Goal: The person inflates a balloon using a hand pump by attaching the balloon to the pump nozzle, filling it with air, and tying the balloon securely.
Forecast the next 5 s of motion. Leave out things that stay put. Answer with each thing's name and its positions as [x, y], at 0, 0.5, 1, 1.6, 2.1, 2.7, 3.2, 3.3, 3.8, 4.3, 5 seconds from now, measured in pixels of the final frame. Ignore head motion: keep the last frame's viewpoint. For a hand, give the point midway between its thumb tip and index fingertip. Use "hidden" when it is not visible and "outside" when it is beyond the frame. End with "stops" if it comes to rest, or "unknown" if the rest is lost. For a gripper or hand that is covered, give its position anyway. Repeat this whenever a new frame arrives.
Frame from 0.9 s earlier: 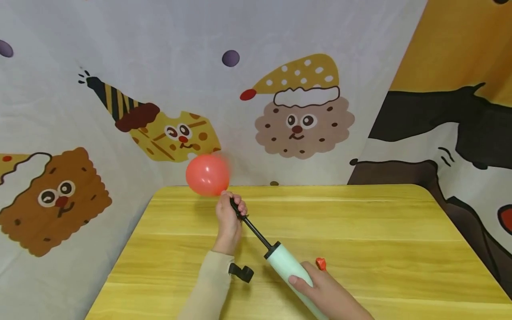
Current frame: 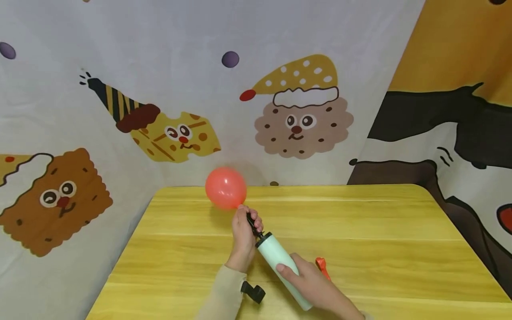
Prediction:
inflated red balloon: [226, 188] [203, 182] [221, 187] [206, 181] [215, 183] [219, 182] [205, 184] [207, 185] [220, 190] [204, 181] [222, 188]
mint green hand pump: [274, 252] [284, 268] [273, 252] [280, 262] [278, 262] [270, 251] [279, 266] [277, 264] [267, 253] [279, 264] [270, 253]
left hand: [248, 210] [228, 201] [247, 211] [233, 202] [239, 206] [241, 206] [229, 204] [233, 207] [243, 213] [228, 203] [247, 215]
right hand: [282, 267] [294, 282] [280, 264] [290, 275] [286, 274] [279, 264] [289, 278] [287, 276] [275, 265] [289, 277] [277, 265]

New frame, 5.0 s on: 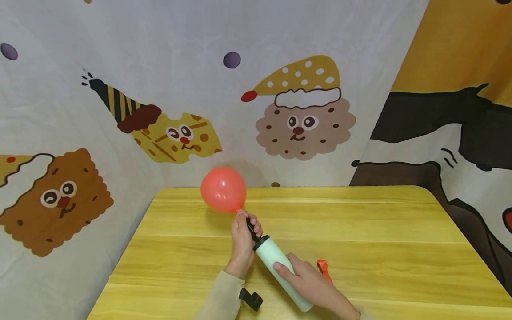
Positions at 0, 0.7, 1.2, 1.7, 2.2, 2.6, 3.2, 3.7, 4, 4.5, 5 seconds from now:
inflated red balloon: [223, 189] [208, 188] [223, 190] [203, 185] [216, 183] [223, 187] [200, 182] [220, 186] [223, 187] [202, 181] [221, 186]
mint green hand pump: [271, 255] [280, 267] [272, 254] [279, 262] [279, 261] [271, 251] [279, 266] [271, 253] [271, 251] [279, 262] [272, 254]
left hand: [248, 216] [230, 206] [248, 215] [228, 202] [240, 208] [247, 211] [223, 201] [244, 210] [246, 212] [227, 201] [246, 212]
right hand: [278, 268] [291, 280] [279, 267] [290, 275] [288, 275] [278, 262] [290, 280] [280, 266] [278, 263] [289, 278] [281, 269]

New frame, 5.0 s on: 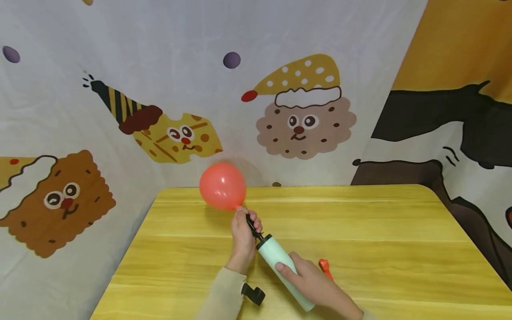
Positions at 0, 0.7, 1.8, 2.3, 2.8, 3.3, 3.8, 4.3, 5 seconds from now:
inflated red balloon: [222, 186] [199, 187] [220, 178] [229, 179] [245, 185] [272, 194] [287, 199] [293, 198] [310, 191]
mint green hand pump: [273, 253] [275, 262] [352, 239] [378, 238] [379, 238] [404, 239] stops
left hand: [247, 211] [229, 205] [227, 214] [233, 216] [242, 221] [263, 231] [278, 235] [290, 238] [285, 252]
right hand: [282, 268] [286, 272] [363, 250] [390, 247] [390, 243] [321, 233] [289, 225] [284, 228] [294, 213]

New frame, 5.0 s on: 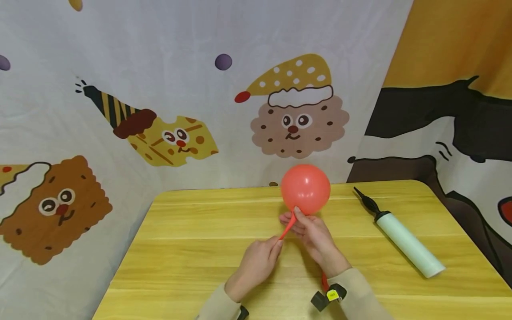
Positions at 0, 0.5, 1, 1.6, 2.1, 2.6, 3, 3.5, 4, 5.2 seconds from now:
inflated red balloon: [305, 189] [311, 188] [311, 189] [286, 191] [271, 200] [253, 222] [245, 229] [252, 233] stops
left hand: [281, 251] [277, 257] [284, 261] [290, 259] [285, 236] [285, 243] [284, 241] [289, 254] [292, 247] [287, 238]
right hand: [290, 212] [300, 206] [304, 208] [284, 218] [283, 235] [282, 248] [283, 246] [296, 256] [305, 249] [304, 233]

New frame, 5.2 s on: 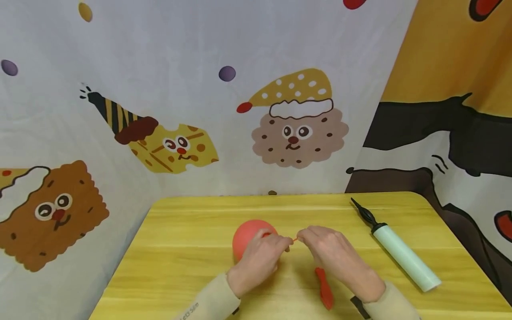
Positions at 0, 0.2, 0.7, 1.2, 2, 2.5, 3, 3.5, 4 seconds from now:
inflated red balloon: [250, 238] [252, 240] [235, 239] [242, 241] [269, 275] [267, 263] [266, 266] [242, 237] [260, 254]
left hand: [286, 248] [292, 252] [274, 237] [287, 248] [267, 220] [262, 226] [281, 230] [278, 239] [278, 238]
right hand: [303, 243] [304, 242] [327, 236] [313, 208] [285, 219] [285, 235] [279, 238] [281, 238] [287, 234]

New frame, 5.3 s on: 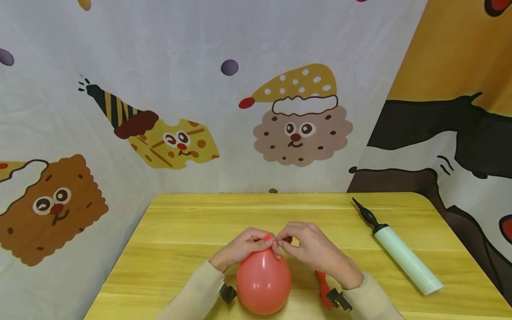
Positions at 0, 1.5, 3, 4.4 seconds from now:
inflated red balloon: [263, 281] [268, 284] [273, 277] [271, 281]
right hand: [278, 245] [287, 255] [278, 242] [283, 250]

